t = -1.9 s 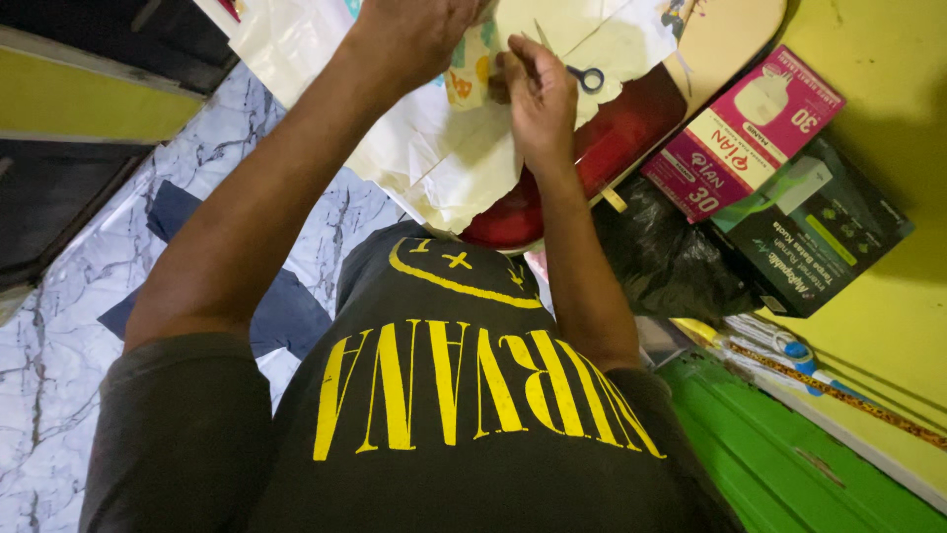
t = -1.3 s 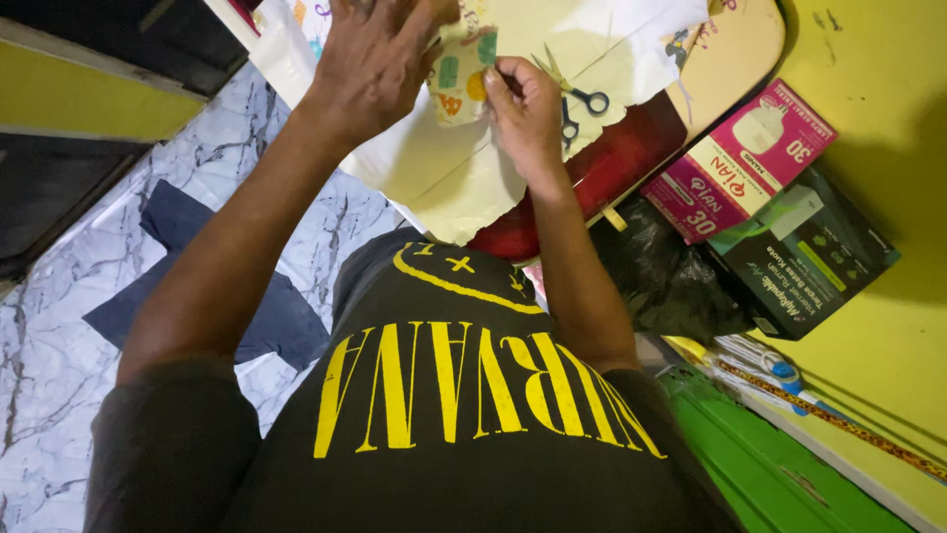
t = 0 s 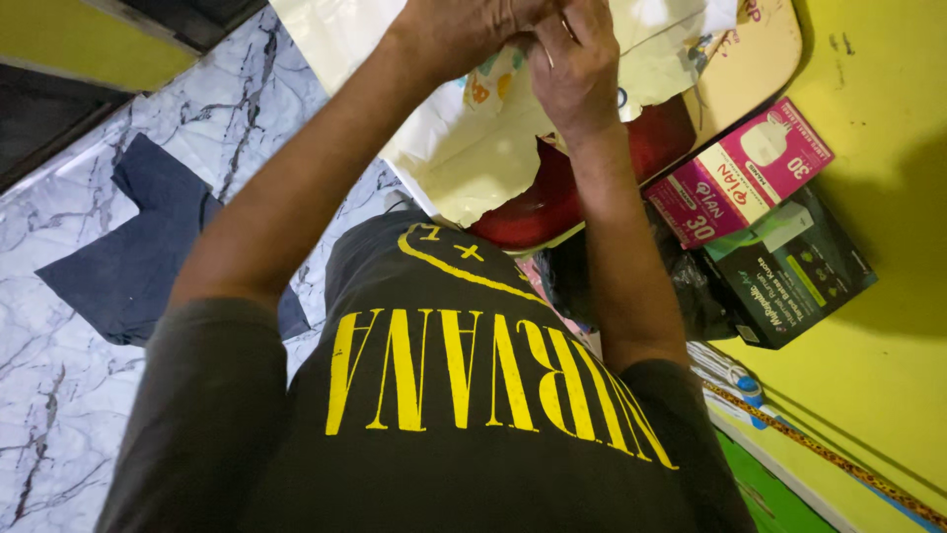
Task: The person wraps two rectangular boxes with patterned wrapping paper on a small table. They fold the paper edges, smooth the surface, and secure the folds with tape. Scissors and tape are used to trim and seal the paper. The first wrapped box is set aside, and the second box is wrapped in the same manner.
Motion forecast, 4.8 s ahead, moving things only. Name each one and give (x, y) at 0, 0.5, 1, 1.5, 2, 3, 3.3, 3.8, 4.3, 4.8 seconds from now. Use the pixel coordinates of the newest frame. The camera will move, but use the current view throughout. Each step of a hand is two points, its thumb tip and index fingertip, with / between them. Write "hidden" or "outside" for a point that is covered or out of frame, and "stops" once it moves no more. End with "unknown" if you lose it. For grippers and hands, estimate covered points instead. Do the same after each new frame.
box in patterned wrapping paper: (485, 71) (471, 32) (466, 35) (471, 40) (464, 41) (470, 40) (486, 44) (491, 39) (490, 33) (492, 32)
right hand: (511, 24)/(520, 2) (509, 21)/outside (503, 32)/outside (506, 34)/outside (507, 38)/(513, 1) (504, 42)/outside (552, 55)/outside (537, 119)/(540, 121) (533, 113)/(543, 115) (535, 108)/(545, 119)

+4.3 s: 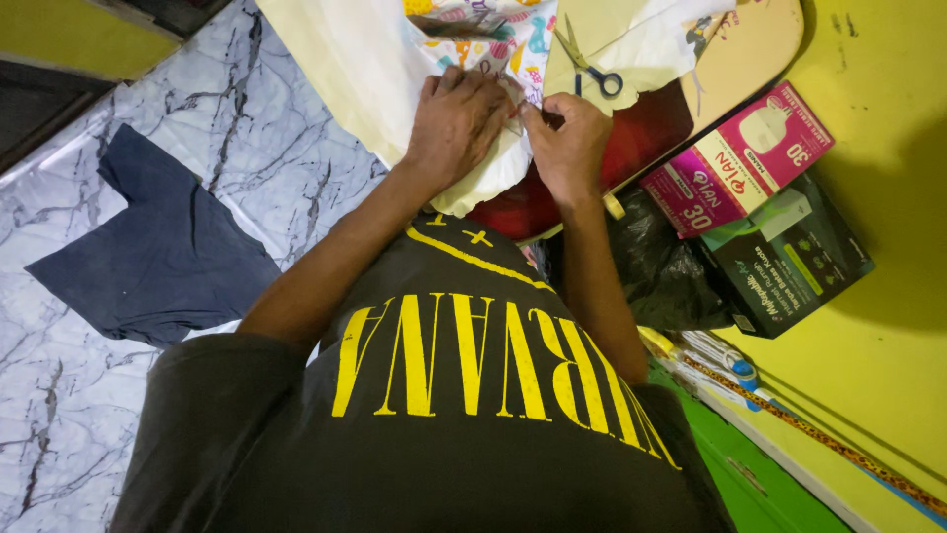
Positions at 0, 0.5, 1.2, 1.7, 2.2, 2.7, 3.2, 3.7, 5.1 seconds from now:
left hand: (503, 114)/(501, 98) (522, 83)/(499, 87) (501, 88)/(509, 37) (502, 80)/(511, 31) (506, 75)/(513, 31) (503, 74)/(507, 37) (501, 82)/(517, 27) (507, 86)/(524, 35) (502, 93)/(515, 41)
right hand: (528, 104)/(538, 106) (530, 100)/(541, 110) (525, 90)/(553, 82) (517, 107)/(540, 94) (498, 154)/(503, 127) (525, 323)/(507, 275) (512, 210)/(507, 158) (529, 77)/(553, 65) (528, 94)/(543, 115)

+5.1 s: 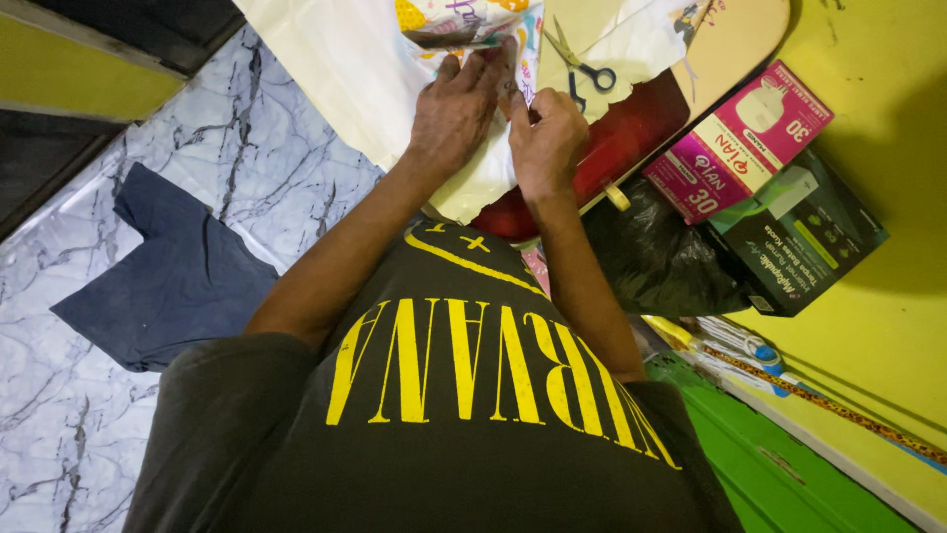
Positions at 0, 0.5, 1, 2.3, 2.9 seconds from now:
box in patterned wrapping paper: (471, 21) (477, 37) (483, 52) (491, 44) (474, 14)
left hand: (490, 97)/(499, 45) (479, 145)/(497, 127) (425, 321)/(446, 317) (488, 73)/(488, 36) (484, 66)/(480, 37)
right hand: (515, 96)/(532, 116) (512, 98)/(539, 109) (508, 99)/(531, 108) (507, 92)/(529, 97) (510, 69)/(517, 58)

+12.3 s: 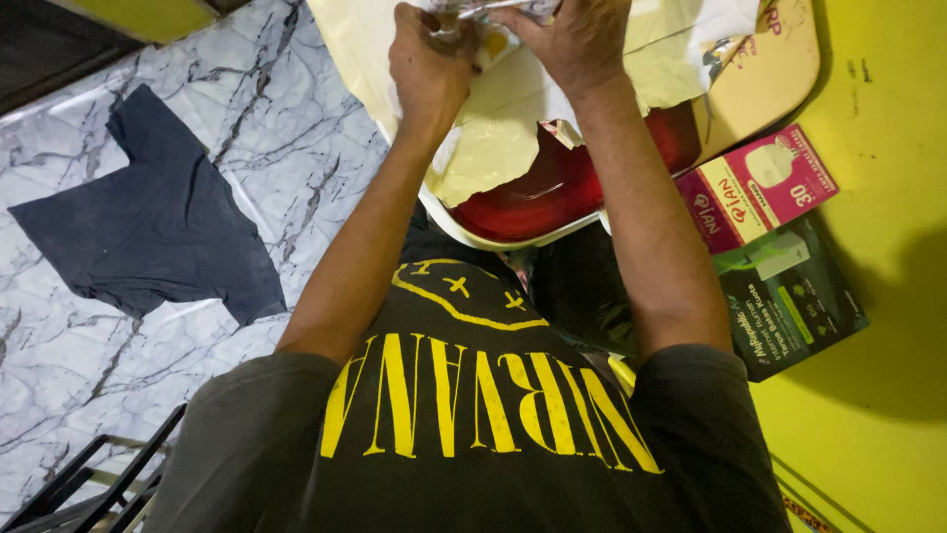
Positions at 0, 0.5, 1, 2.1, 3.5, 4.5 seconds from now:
box in patterned wrapping paper: (488, 12) (490, 5) (498, 10) outside (520, 10) (534, 14)
left hand: (473, 28)/(435, 22) (466, 15)/outside (476, 18)/outside (474, 26)/outside (477, 34)/outside (473, 48)/outside

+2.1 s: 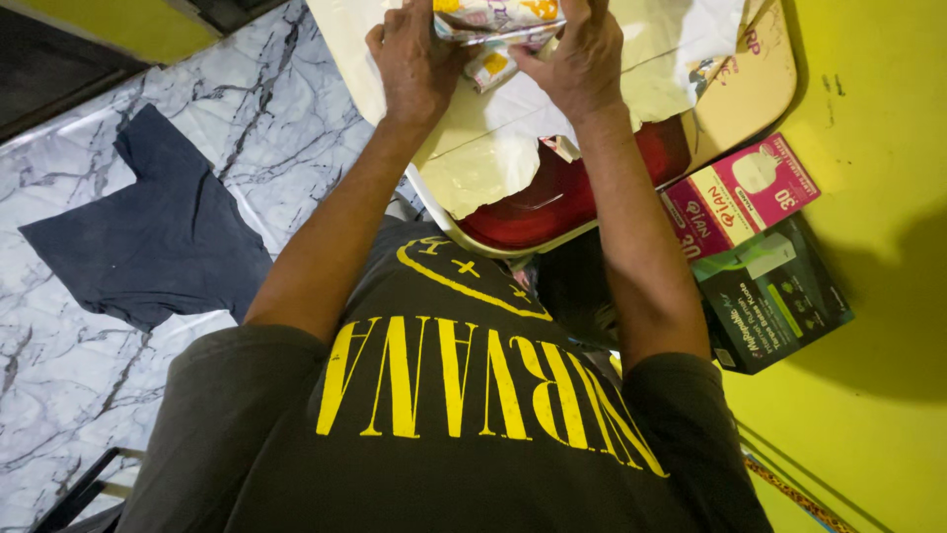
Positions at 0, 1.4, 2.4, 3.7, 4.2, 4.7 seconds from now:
box in patterned wrapping paper: (497, 19) (515, 31) (528, 35) (554, 21) (541, 9) (540, 1)
left hand: (473, 49)/outside (476, 55)/outside (473, 68)/(441, 4) (486, 63)/(474, 25) (524, 58)/outside (514, 35)/outside
right hand: (518, 52)/outside (480, 114)/(494, 93) (540, 100)/(545, 90) (542, 84)/(541, 87) (525, 86)/(529, 99) (550, 70)/(528, 75)

